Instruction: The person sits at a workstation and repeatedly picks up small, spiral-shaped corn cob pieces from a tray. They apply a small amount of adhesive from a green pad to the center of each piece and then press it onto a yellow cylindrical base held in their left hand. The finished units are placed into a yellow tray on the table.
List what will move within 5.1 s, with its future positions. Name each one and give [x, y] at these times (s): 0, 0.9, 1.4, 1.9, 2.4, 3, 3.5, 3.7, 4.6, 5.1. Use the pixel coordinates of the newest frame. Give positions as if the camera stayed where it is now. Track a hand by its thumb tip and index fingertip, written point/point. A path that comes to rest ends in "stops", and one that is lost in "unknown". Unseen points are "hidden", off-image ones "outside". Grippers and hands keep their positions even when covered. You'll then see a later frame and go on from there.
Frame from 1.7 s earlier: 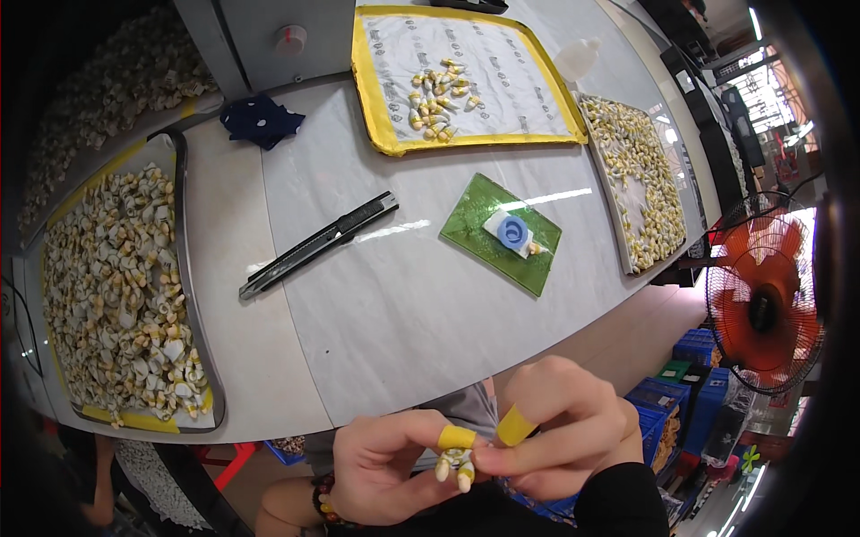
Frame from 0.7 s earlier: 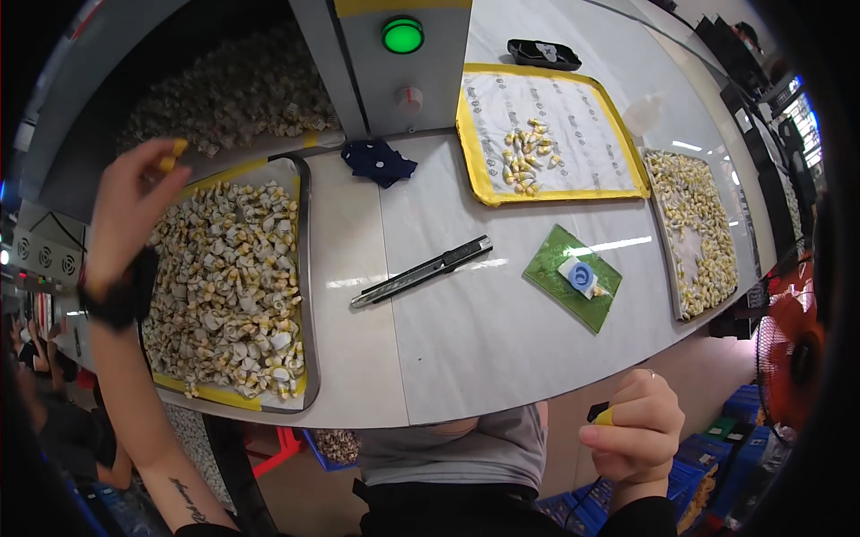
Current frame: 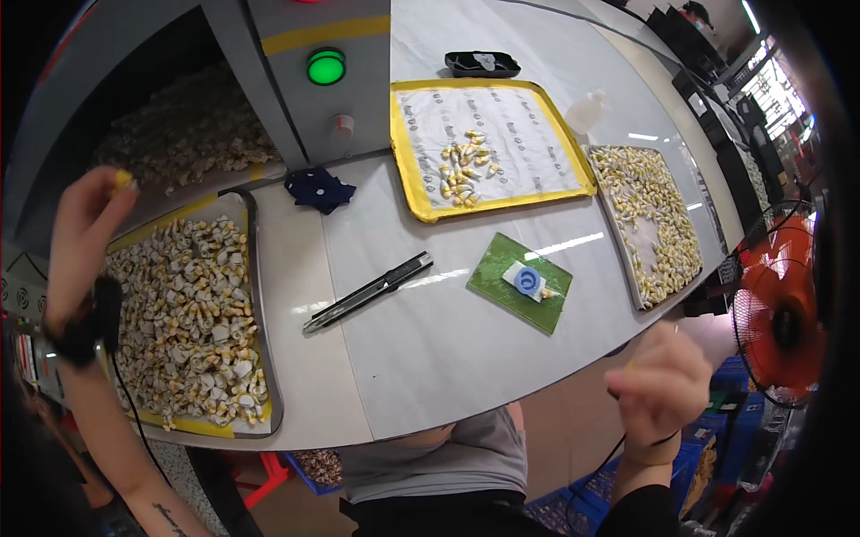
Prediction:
small white and yellow figurine body: hidden [384, 498] [390, 477] [416, 443] [452, 450] [465, 464] [472, 469] [448, 468] [406, 470] [419, 476]
small yellow and white tapered piece: hidden hidden hidden hidden [457, 438] [474, 459] [488, 476] [471, 479] [422, 483] [437, 489]
left hand: [135, 202]/[126, 193] [361, 509]/[409, 487] [372, 483]/[405, 464] [384, 439]/[433, 433] [431, 435]/[453, 448] [452, 455]/[465, 451] [478, 485]/[474, 442] [458, 489]/[454, 444] [406, 495]/[416, 442] [422, 503]/[423, 447]
right hand: [614, 378]/[609, 369] [524, 177]/[528, 173] [560, 283]/[556, 276] [557, 289]/[543, 282] [485, 427]/[471, 422] [488, 451]/[477, 438] [503, 467]/[492, 468] [574, 432]/[571, 425] [653, 206]/[656, 201] [559, 281]/[557, 275]

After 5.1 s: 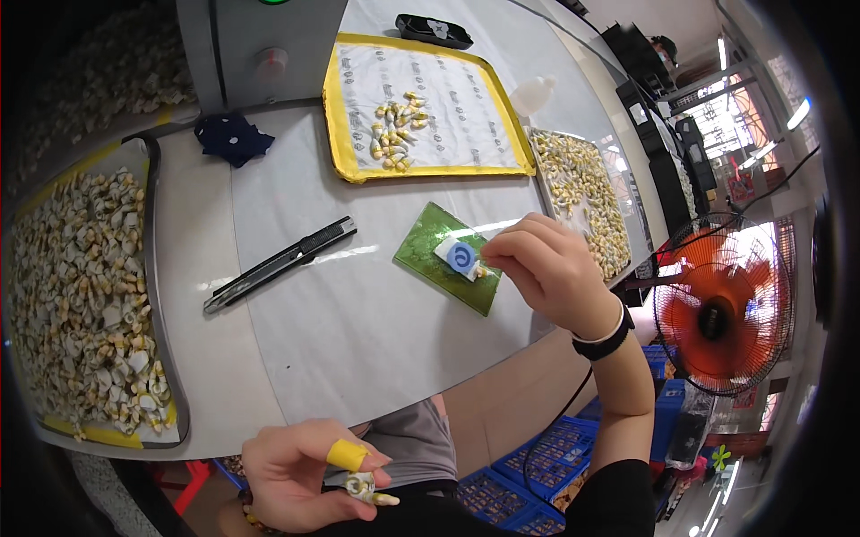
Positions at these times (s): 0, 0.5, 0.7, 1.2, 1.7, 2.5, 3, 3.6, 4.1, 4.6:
small white and yellow figurine body: [360, 486] [373, 479] [390, 482] [409, 486] [409, 484] [398, 484] hidden hidden hidden hidden
small yellow and white tapered piece: [384, 499] [402, 489] [420, 486] [440, 493] [438, 493] [409, 497] hidden hidden hidden hidden
small yellow and white tapered piece: hidden [477, 272] [466, 322] [422, 475] [421, 473] [390, 482] hidden hidden hidden hidden
left hand: [372, 517]/[359, 452] [389, 495]/[375, 454] [405, 497]/[397, 461] [419, 493]/[408, 472] [427, 486]/[404, 463] [403, 501]/[400, 469] [72, 375]/[44, 307] [76, 138]/[74, 113] outside [408, 508]/[429, 479]
right hand: [497, 261]/[497, 254] [496, 285]/[498, 278] [453, 433]/[451, 425] [432, 463]/[431, 466] [425, 470]/[431, 465] [419, 501]/[408, 480] [483, 464]/[475, 428] [520, 384]/[525, 367] [423, 144]/[415, 130] [464, 165]/[452, 162]

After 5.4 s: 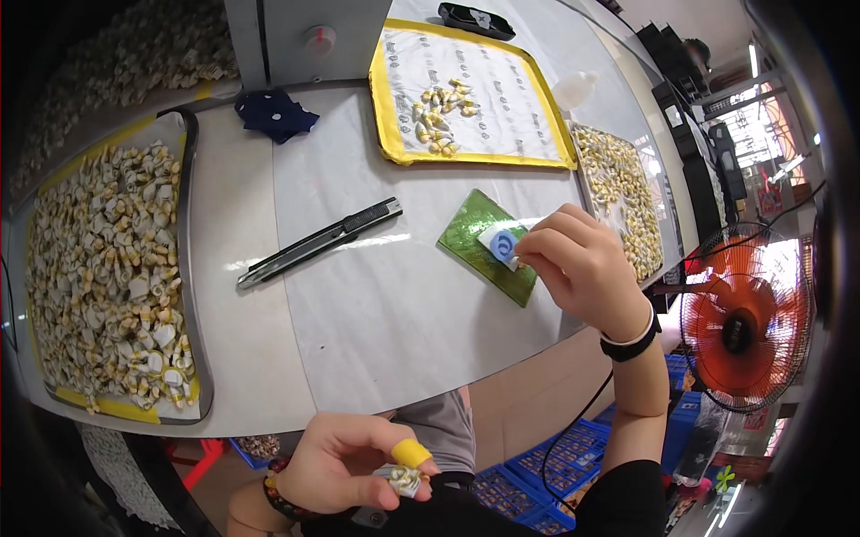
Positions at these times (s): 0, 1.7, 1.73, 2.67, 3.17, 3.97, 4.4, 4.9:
small white and yellow figurine body: [403, 479] [452, 465] [453, 465] [458, 467] [397, 475] [398, 480] [388, 482] [411, 481]
small yellow and white tapered piece: hidden hidden hidden [481, 478] [418, 490] [422, 495] [411, 495] [441, 492]
left hand: [387, 497]/[418, 462] [430, 453]/[462, 458] [430, 452]/[462, 457] [460, 483]/[457, 443] [414, 505]/[406, 445] [412, 517]/[409, 454] [404, 508]/[401, 457] [422, 497]/[425, 454]
right hand: [530, 257]/[530, 253] [483, 450]/[482, 443] [482, 450]/[480, 442] [508, 465]/[490, 472] [637, 208]/[641, 195] [562, 248]/[562, 237] [519, 258]/[522, 253] [470, 446]/[480, 444]

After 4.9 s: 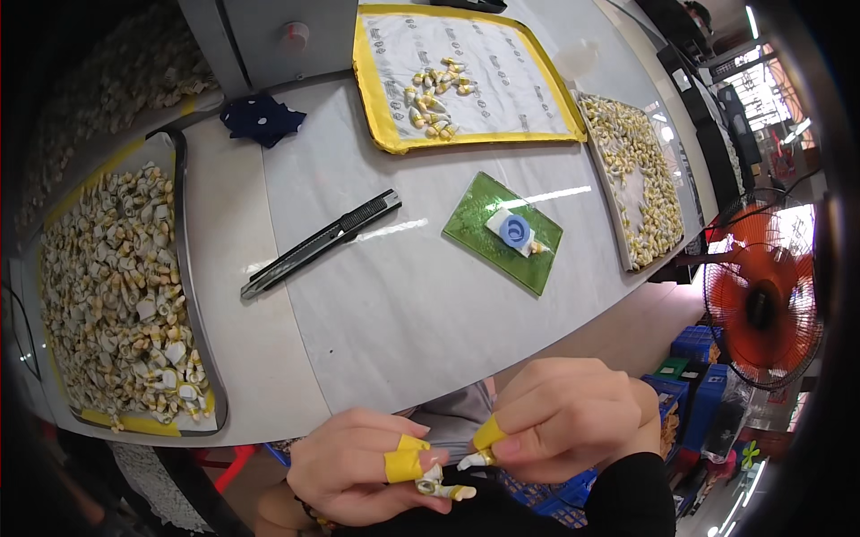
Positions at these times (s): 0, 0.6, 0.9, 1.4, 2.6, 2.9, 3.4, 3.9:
small white and yellow figurine body: [429, 482] [453, 487] [455, 484] [426, 460] hidden hidden hidden hidden
small yellow and white tapered piece: [460, 493] [478, 494] [477, 493] [437, 476] hidden hidden hidden hidden
small yellow and white tapered piece: [474, 460] [464, 476] [466, 472] [414, 465] hidden hidden hidden hidden
left hand: [441, 497]/[442, 455] [453, 486]/[448, 477] [467, 482]/[452, 457] [437, 476]/[435, 435] [114, 134]/[109, 104] [120, 133]/[114, 101] outside [364, 482]/[400, 458]
right hand: [488, 446]/[496, 445] [473, 463]/[494, 465] [480, 470]/[490, 469] [471, 467]/[459, 458] [557, 400]/[551, 415] [603, 377]/[599, 374] [534, 136]/[520, 122] [454, 122]/[449, 116]

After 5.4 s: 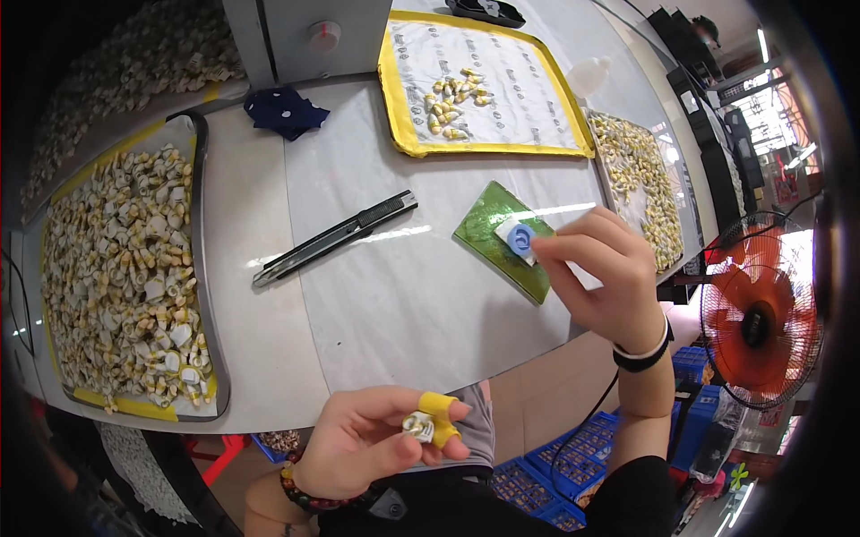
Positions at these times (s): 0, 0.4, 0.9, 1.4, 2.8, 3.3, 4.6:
small white and yellow figurine body: [418, 427] [448, 436] [463, 457] [469, 448] [418, 476] [422, 470] [433, 467]
small yellow and white tapered piece: hidden [460, 429] [473, 434] [485, 438] [430, 491] [439, 487] [462, 471]
left hand: [412, 445]/[450, 404] [425, 432]/[474, 427] [434, 438]/[471, 462] [438, 446]/[498, 437] [419, 506]/[434, 452] [421, 500]/[437, 449] [452, 476]/[444, 440]
right hand: [547, 271]/[545, 256] [495, 422]/[493, 406] [489, 441]/[487, 422] [494, 429]/[485, 408] [645, 232]/[649, 221] [620, 242]/[622, 233] [522, 408]/[527, 399]

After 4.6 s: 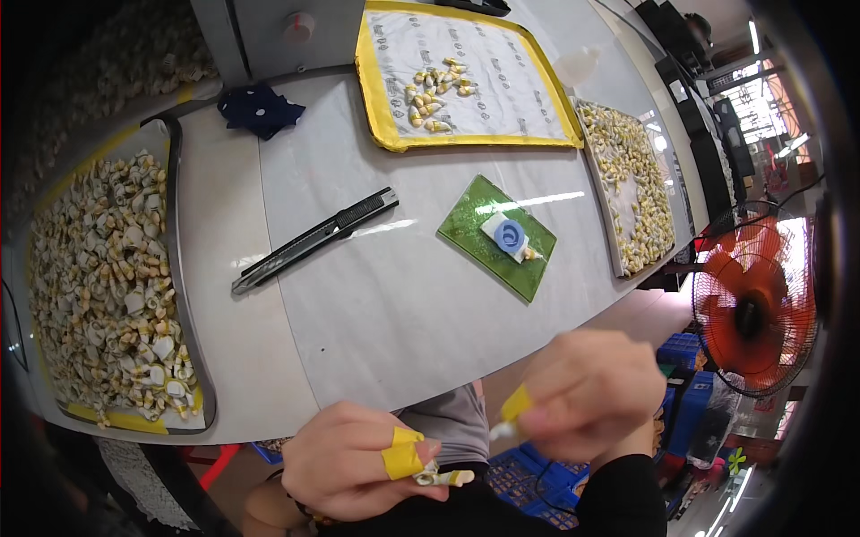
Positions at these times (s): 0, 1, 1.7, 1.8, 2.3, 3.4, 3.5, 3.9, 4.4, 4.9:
small white and yellow figurine body: [427, 475] [438, 482] [442, 476] [447, 479] [452, 483] hidden hidden hidden hidden hidden
small white and yellow figurine body: hidden hidden hidden hidden hidden hidden hidden [377, 456] [374, 460] [393, 467]
small yellow and white tapered piece: [458, 478] [468, 489] [454, 495] [459, 497] [465, 499] hidden hidden hidden hidden hidden
small yellow and white tapered piece: [503, 431] [456, 468] [435, 482] [442, 483] [449, 485] hidden hidden hidden hidden hidden
left hand: [448, 483]/[437, 449] [462, 485]/[441, 452] [447, 489]/[448, 452] [452, 495]/[455, 463] [455, 500]/[452, 475] [75, 167]/[90, 149] [201, 526]/[176, 446] [382, 475]/[399, 447] [374, 475]/[377, 427] [398, 500]/[397, 436]
right hand: [518, 413]/[523, 406] [461, 465]/[477, 462] [473, 475]/[465, 466] [473, 484]/[465, 474] [468, 500]/[457, 483] [590, 269]/[599, 261] [555, 183]/[558, 170] [442, 117]/[431, 110] [548, 207]/[547, 194] [538, 242]/[532, 237]

